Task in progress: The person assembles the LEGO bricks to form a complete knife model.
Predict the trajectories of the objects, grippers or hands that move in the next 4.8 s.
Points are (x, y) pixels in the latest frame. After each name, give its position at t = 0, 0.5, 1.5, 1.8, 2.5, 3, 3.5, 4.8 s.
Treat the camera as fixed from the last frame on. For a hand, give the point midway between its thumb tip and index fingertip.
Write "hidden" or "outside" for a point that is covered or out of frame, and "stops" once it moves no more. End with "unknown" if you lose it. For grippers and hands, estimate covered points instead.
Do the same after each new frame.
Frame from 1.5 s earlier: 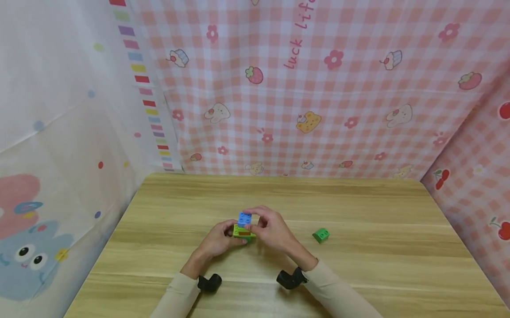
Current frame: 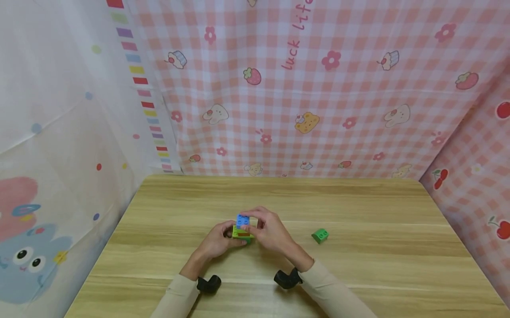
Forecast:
green curved brick: (320, 236) (320, 236) (320, 236) (320, 236) (318, 236) (311, 238) (303, 235) (272, 215)
right hand: (240, 219) (241, 219) (241, 221) (256, 218) (312, 223) (307, 234) (299, 232) (269, 214)

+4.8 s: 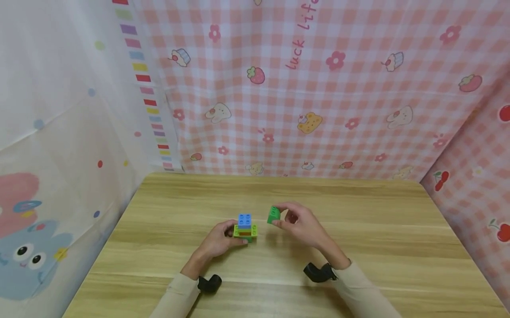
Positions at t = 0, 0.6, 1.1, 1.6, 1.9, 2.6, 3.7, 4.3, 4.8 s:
green curved brick: (274, 215) (251, 213) (248, 212) (246, 213) (245, 213) (245, 214) (244, 217) (244, 217) (248, 213)
right hand: (271, 213) (248, 211) (244, 212) (242, 213) (242, 212) (242, 212) (242, 214) (243, 215) (248, 211)

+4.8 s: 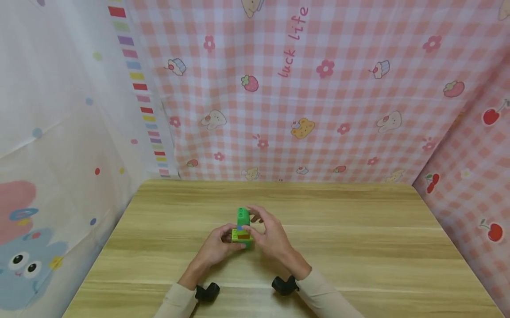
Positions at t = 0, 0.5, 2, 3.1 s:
blue square brick: (242, 227) (251, 220) (277, 222) (276, 223)
green curved brick: (243, 216) (251, 208) (276, 212) (276, 215)
green, lime and orange brick assembly: (243, 238) (249, 236) (276, 243) (277, 243)
left hand: (244, 234) (246, 225) (274, 230) (275, 231)
right hand: (244, 214) (252, 212) (276, 221) (275, 223)

